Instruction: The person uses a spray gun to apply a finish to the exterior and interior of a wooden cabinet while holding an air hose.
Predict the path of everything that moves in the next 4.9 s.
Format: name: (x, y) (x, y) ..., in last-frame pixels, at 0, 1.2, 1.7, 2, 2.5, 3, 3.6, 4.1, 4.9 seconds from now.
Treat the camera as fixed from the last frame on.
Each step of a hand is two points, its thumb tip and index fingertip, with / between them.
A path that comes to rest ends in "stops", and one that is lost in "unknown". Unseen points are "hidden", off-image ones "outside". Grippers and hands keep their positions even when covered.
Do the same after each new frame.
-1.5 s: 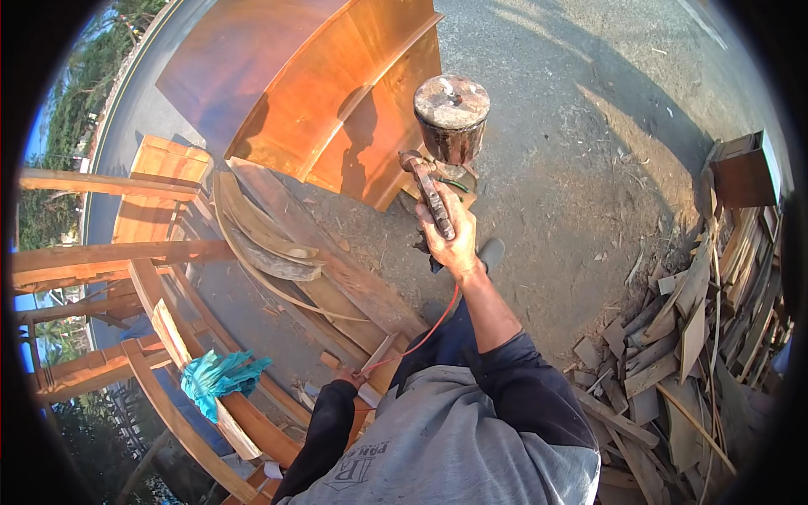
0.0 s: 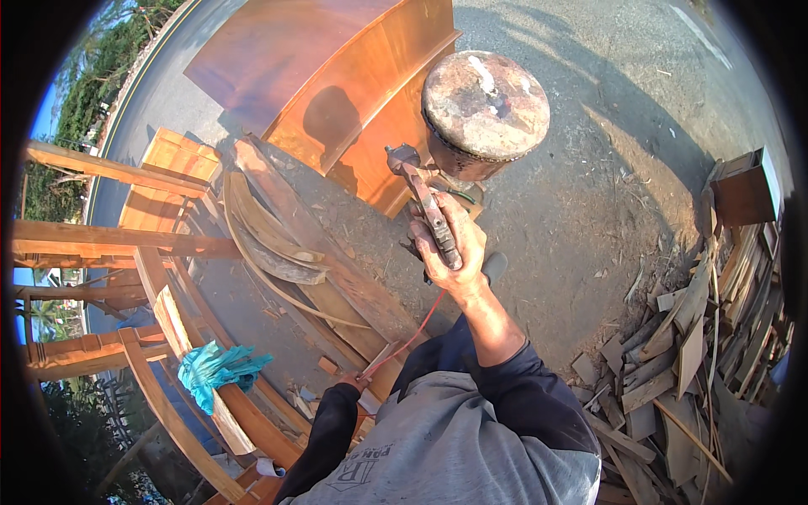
metal spray gun with paint cup: (429, 189) (420, 236) (394, 209) (389, 216) (404, 234) (423, 243) (477, 168) (474, 176) (449, 194)
red air hose: (419, 331) (421, 381) (412, 353) (409, 352) (423, 382) (424, 388) (454, 347) (456, 349) (461, 365)
left hand: (372, 380)/(362, 377) (369, 398)/(359, 395) (372, 387)/(362, 382) (373, 392)/(363, 387) (372, 404)/(363, 401) (370, 404)/(361, 403) (390, 395)/(381, 389) (395, 395)/(386, 388) (397, 401)/(387, 393)
right hand: (416, 235)/(433, 196) (420, 264)/(426, 247) (395, 249)/(402, 219) (388, 263)/(394, 234) (407, 261)/(412, 240) (426, 266)/(430, 251) (472, 180)/(478, 174) (471, 190)/(476, 183) (449, 213)/(453, 206)

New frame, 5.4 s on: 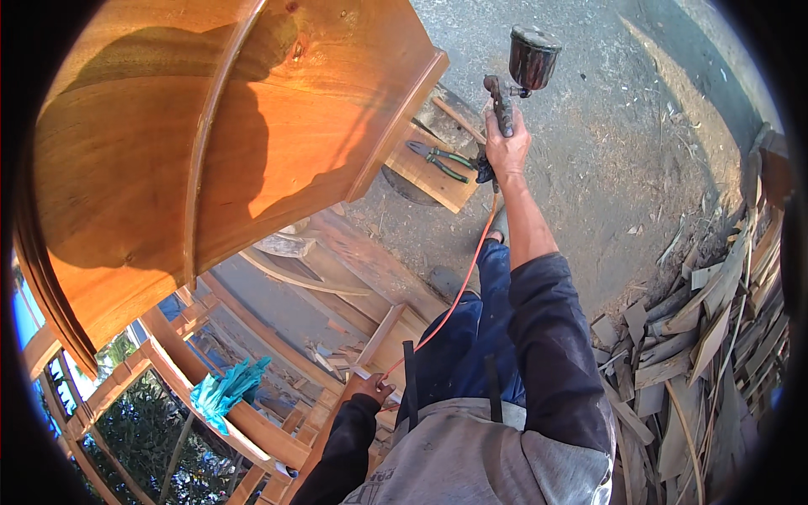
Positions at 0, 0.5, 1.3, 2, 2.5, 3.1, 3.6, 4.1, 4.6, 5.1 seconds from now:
metal spray gun with paint cup: (504, 96) (429, 247) (627, 1) outside outside outside outside outside outside outside
red air hose: (453, 307) (426, 357) (623, 186) (635, 100) (584, 26) (582, 5) (623, 22) (600, 6) outside outside
left hand: (395, 388)/(384, 377) (397, 368)/(383, 358) (507, 259)/(494, 244) (616, 204)/(604, 204) (677, 120)/(664, 126) (673, 70)/(664, 76) (701, 102)/(690, 106) (690, 81)/(677, 85) outside (599, 5)/(583, 14)
right hand: (490, 114)/(503, 103) (431, 278)/(436, 250) (658, 36)/(634, 7) outside outside outside outside outside outside outside

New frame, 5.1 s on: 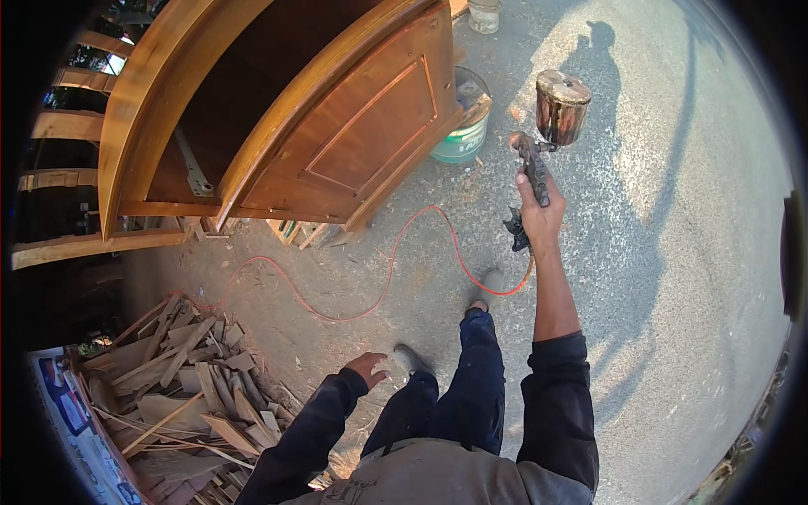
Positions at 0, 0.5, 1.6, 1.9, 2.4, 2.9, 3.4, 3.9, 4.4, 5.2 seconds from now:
metal spray gun with paint cup: (532, 154) (552, 126) (508, 139) (521, 144) (491, 172) (489, 202) (514, 240) (488, 306) (491, 264) (460, 265)
red air hose: (417, 215) (387, 222) (401, 203) (396, 200) (400, 206) (382, 237) (372, 270) (403, 326) (396, 295) (392, 299)
left hand: (387, 374)/(385, 357) (351, 410)/(343, 400) (371, 390)/(364, 382) (367, 394)/(361, 385) (366, 395)/(360, 387) (362, 396)/(355, 387) (352, 406)/(346, 398) (373, 391)/(368, 376) (352, 411)/(346, 402) (357, 409)/(350, 399)
right hand: (519, 179)/(531, 165) (528, 154)/(536, 137) (496, 168)/(505, 149) (501, 180)/(513, 154) (484, 194)/(494, 175) (478, 231)/(492, 207) (494, 278)/(509, 247) (479, 338)/(494, 309) (477, 296)/(492, 269) (452, 295)/(465, 270)

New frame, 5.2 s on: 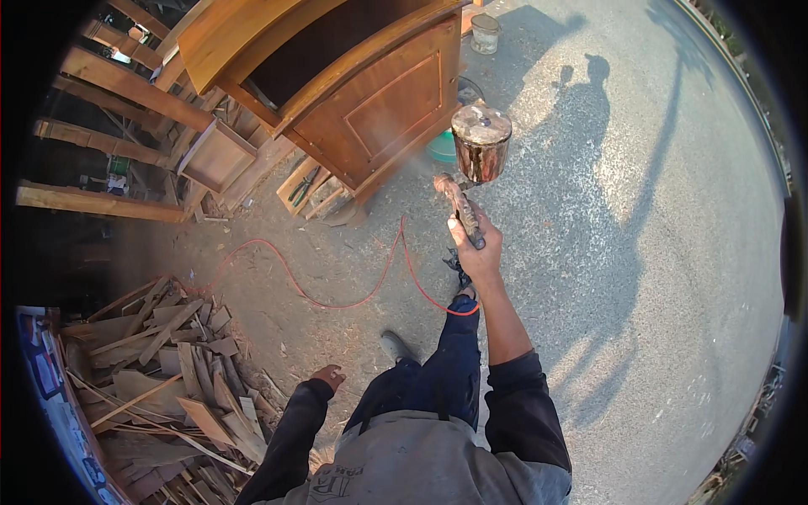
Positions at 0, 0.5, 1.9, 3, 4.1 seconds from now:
metal spray gun with paint cup: (460, 197) (431, 211) (387, 222) (658, 20) outside
red air hose: (401, 225) (384, 238) (355, 268) (584, 221) (546, 159)
left hand: (345, 378)/(338, 370) (334, 396)/(328, 388) (334, 405)/(328, 399) (518, 236)/(511, 233) (576, 221)/(569, 235)
right hand: (452, 222)/(463, 203) (425, 236)/(435, 217) (382, 241)/(391, 224) (667, 49)/(661, 48) outside

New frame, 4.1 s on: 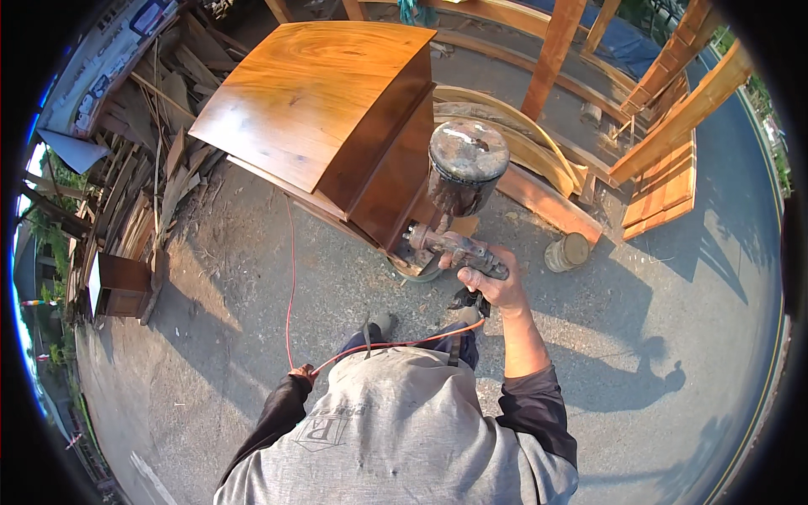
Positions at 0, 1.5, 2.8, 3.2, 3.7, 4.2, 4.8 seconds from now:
metal spray gun with paint cup: (448, 240) (456, 211) (405, 266) (413, 276) (417, 283) (424, 249) (424, 252)
red air hose: (385, 345) (445, 342) (390, 387) (388, 401) (386, 404) (388, 376) (391, 386)
left hand: (320, 372)/(313, 370) (350, 361)/(342, 357) (320, 391)/(316, 385) (310, 395)/(306, 388) (317, 393)/(312, 387) (324, 377)/(319, 370) (321, 384)/(317, 376)
right hand: (459, 273)/(451, 245) (481, 237)/(465, 206) (405, 290)/(411, 270) (410, 291)/(416, 279) (413, 295)/(418, 285) (418, 280)/(428, 253) (425, 270)/(428, 255)

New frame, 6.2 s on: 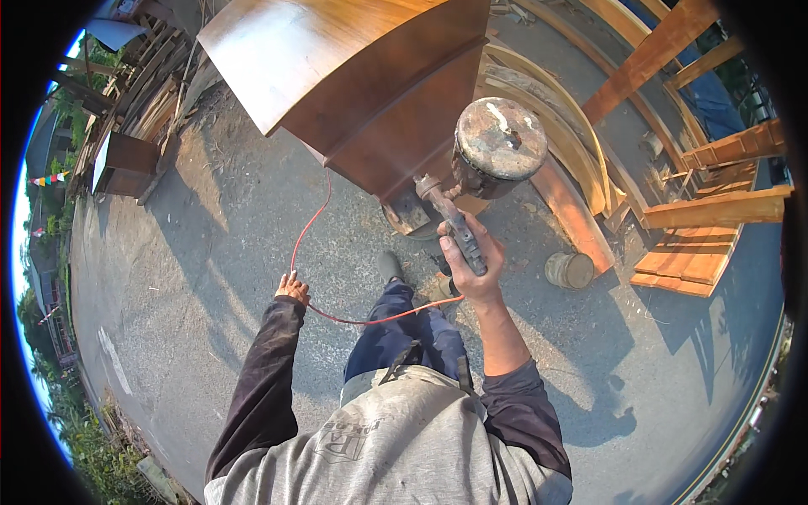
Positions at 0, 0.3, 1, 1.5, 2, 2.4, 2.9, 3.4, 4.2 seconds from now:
metal spray gun with paint cup: (448, 206) (440, 206) (445, 211) (471, 185) (456, 189) (453, 197) (466, 163) (488, 158) (473, 186)
red air hose: (372, 322) (378, 330) (390, 339) (389, 309) (396, 322) (394, 334) (403, 314) (392, 296) (423, 333)
left hand: (307, 297)/(303, 288) (311, 304)/(307, 294) (315, 301)/(311, 293) (320, 294)/(316, 286) (319, 300)/(316, 292) (317, 305)/(313, 298) (319, 291)/(315, 284) (320, 290)/(317, 283) (327, 288)/(325, 284)
right hand: (446, 240)/(458, 212) (440, 229)/(447, 209) (442, 227)/(450, 212) (463, 220)/(472, 189) (450, 208)/(454, 195) (448, 212)/(455, 202) (462, 189)/(467, 173) (478, 188)/(487, 161) (467, 200)/(473, 196)

